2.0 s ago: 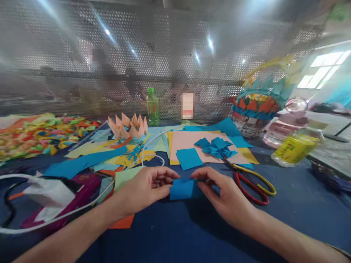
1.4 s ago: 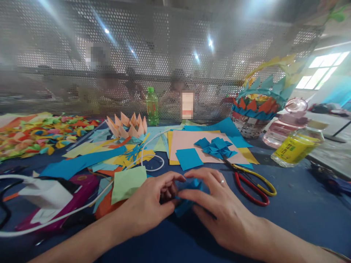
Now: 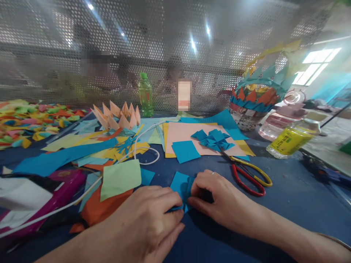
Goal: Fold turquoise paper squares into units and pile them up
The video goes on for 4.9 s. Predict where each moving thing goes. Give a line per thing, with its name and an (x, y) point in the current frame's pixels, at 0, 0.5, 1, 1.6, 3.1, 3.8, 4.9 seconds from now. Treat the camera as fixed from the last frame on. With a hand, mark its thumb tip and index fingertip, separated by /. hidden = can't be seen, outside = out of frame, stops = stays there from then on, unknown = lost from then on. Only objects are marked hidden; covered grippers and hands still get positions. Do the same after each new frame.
turquoise paper square: (182, 191) (182, 190) (183, 187) (184, 188) (185, 198) (187, 197) (188, 195)
left hand: (182, 221)/(189, 223) (184, 220)/(189, 221) (194, 227)/(189, 217) (198, 232)/(187, 219) (178, 204)/(179, 215) (178, 201)/(177, 209) (180, 203)/(178, 211)
right hand: (193, 200)/(198, 203) (192, 197)/(198, 201) (192, 197)/(198, 201) (198, 200)/(191, 186) (206, 206)/(191, 214) (212, 215)/(195, 232) (213, 217)/(195, 236)

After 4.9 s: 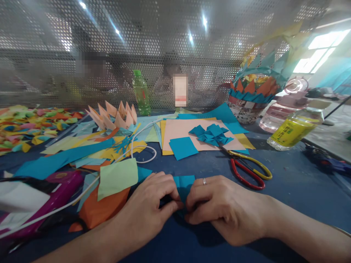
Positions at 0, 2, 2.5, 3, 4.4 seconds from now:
turquoise paper square: (184, 191) (176, 193) (176, 192) (175, 192) (178, 192)
left hand: (176, 199)/(174, 208) (172, 224)/(184, 214) (173, 230)/(183, 222) unknown
right hand: (209, 213)/(191, 232) (189, 197)/(187, 197) (184, 195)/(189, 198) (185, 195)/(189, 198) (192, 187)/(191, 182)

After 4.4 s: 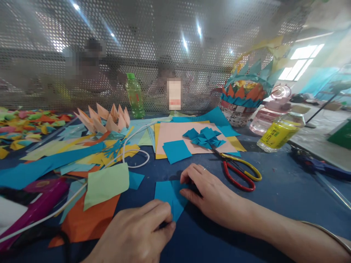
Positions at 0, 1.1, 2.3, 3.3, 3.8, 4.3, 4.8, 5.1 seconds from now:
right hand: (185, 192)/(184, 187) (191, 182)/(182, 185) (179, 213)/(181, 213) (195, 197)/(189, 203) (187, 208)/(190, 206) (190, 206)/(191, 207) (180, 208)/(188, 202) (179, 210)/(188, 204)

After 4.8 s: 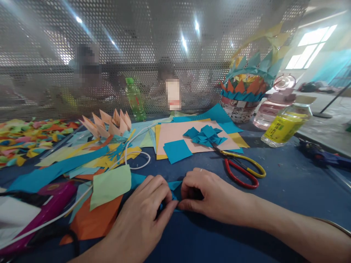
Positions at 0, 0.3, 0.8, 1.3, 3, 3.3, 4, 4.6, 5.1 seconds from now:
left hand: (170, 197)/(168, 209) (170, 197)/(168, 209) (167, 199)/(167, 204) (157, 214)/(172, 223) unknown
right hand: (180, 207)/(188, 202) (178, 209)/(187, 203) (180, 213)/(186, 203) (180, 212)/(187, 203) (182, 212)/(185, 202) (201, 193)/(184, 187) (196, 213)/(183, 185) (198, 194)/(186, 185) (192, 194)/(187, 197)

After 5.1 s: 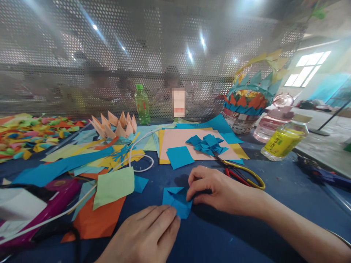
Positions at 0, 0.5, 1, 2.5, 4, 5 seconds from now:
right hand: (195, 200)/(189, 203) (194, 217)/(192, 210) (195, 216)/(190, 208) (199, 232)/(187, 225) (199, 240)/(188, 232) (197, 214)/(194, 207)

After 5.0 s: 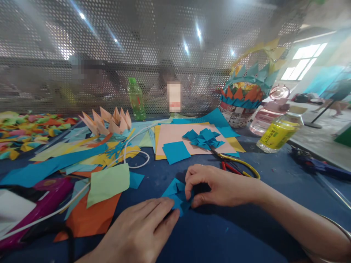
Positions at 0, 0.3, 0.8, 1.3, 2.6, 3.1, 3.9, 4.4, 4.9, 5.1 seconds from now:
left hand: (161, 223)/(180, 216) (164, 224)/(181, 219) (161, 220)/(184, 212) (167, 223)/(183, 218) (171, 218)/(185, 222) (156, 218)/(180, 218) (151, 220)/(176, 216) (151, 221)/(180, 214) (151, 219)/(179, 213) (152, 219)/(181, 212)
right hand: (193, 208)/(189, 201) (182, 200)/(188, 196) (182, 200)/(188, 196) (184, 200)/(185, 188) (193, 193)/(186, 184) (189, 205)/(177, 192) (191, 202)/(180, 207) (192, 203)/(185, 212) (193, 205)/(188, 215) (194, 205)/(188, 214)

